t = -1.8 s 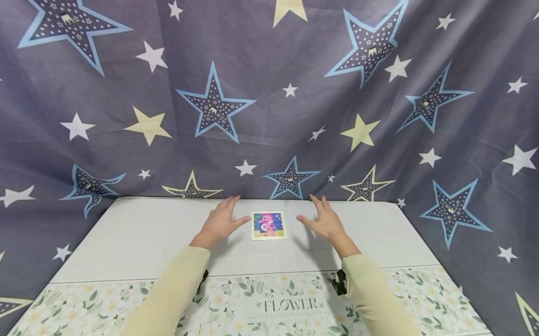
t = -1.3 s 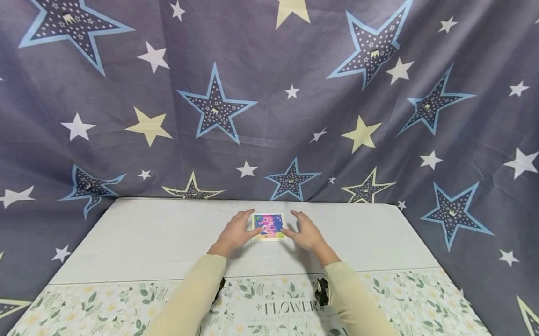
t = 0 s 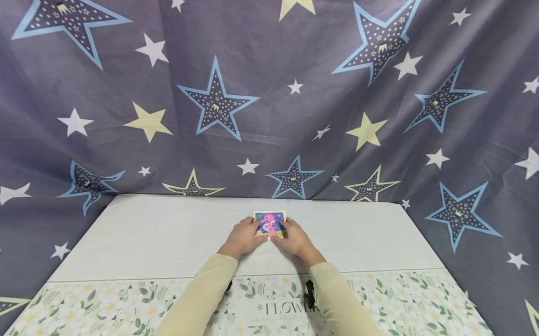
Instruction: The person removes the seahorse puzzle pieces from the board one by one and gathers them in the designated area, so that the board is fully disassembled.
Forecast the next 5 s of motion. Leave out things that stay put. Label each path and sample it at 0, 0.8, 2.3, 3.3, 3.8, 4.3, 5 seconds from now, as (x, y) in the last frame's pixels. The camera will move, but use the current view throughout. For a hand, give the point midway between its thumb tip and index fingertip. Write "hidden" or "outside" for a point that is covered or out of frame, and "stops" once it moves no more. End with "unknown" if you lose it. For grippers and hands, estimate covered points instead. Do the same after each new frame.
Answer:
square wooden seahorse puzzle board: (269, 225) (272, 234) (277, 259) stops
blue corner puzzle piece: (279, 217) (281, 226) (288, 248) stops
pink seahorse head puzzle piece: (269, 217) (271, 226) (276, 249) stops
left hand: (258, 228) (260, 240) (262, 265) unknown
right hand: (271, 227) (274, 238) (281, 265) (283, 253) (283, 247) stops

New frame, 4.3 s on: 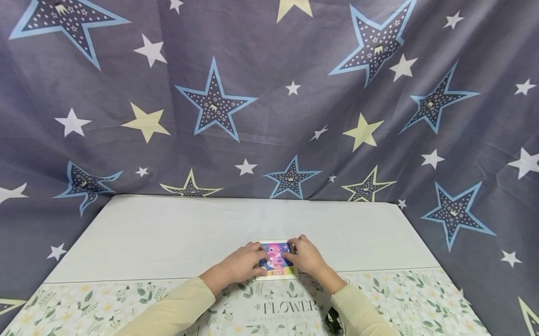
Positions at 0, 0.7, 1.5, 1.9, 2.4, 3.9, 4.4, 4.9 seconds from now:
blue corner puzzle piece: (285, 247) (285, 248) (286, 247) (286, 246) (286, 246) (289, 245) (295, 244) (302, 244)
right hand: (280, 247) (280, 247) (281, 246) (282, 245) (281, 245) (289, 240) (295, 239) (301, 238)

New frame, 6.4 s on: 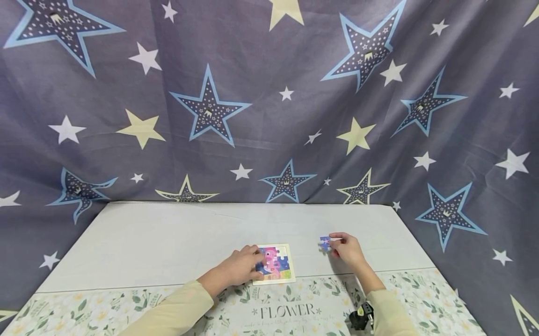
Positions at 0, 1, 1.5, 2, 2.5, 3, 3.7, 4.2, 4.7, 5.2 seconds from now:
blue corner puzzle piece: (324, 243) (342, 243) (346, 243) stops
right hand: (324, 239) (341, 239) (345, 240) (347, 241) stops

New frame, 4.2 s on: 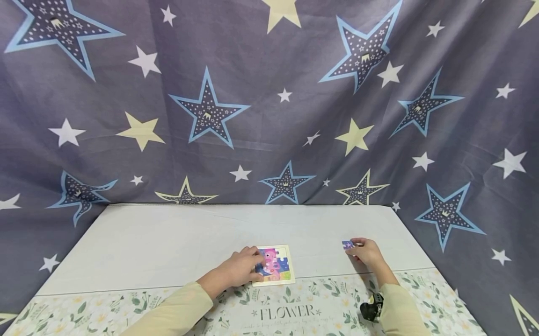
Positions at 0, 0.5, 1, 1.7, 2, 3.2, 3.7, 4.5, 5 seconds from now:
right hand: (344, 246) (345, 246) (345, 246) (345, 245) (345, 245) (336, 241) (324, 241) (305, 245) (293, 246)

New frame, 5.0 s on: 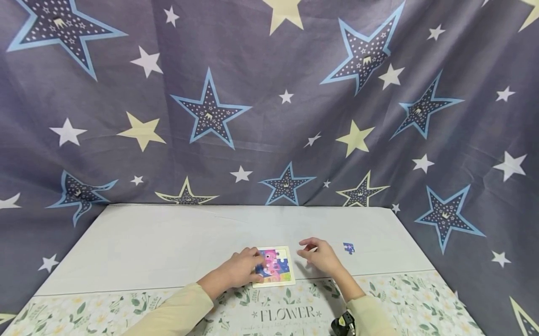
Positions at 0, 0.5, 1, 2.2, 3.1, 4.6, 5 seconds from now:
right hand: (294, 247) (282, 250) (277, 251) (272, 254) stops

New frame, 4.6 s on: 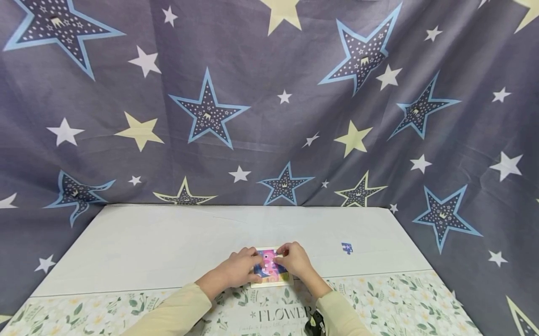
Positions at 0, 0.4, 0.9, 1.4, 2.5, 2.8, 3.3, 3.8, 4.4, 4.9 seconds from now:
pink seahorse head puzzle piece: (269, 256) (269, 255) (268, 255) (268, 255) (269, 253) (269, 253) (269, 253) (273, 252) (281, 250) (288, 248)
right hand: (271, 256) (271, 256) (271, 255) (270, 256) (271, 254) (270, 254) (271, 253) (274, 252) (283, 251) (289, 249)

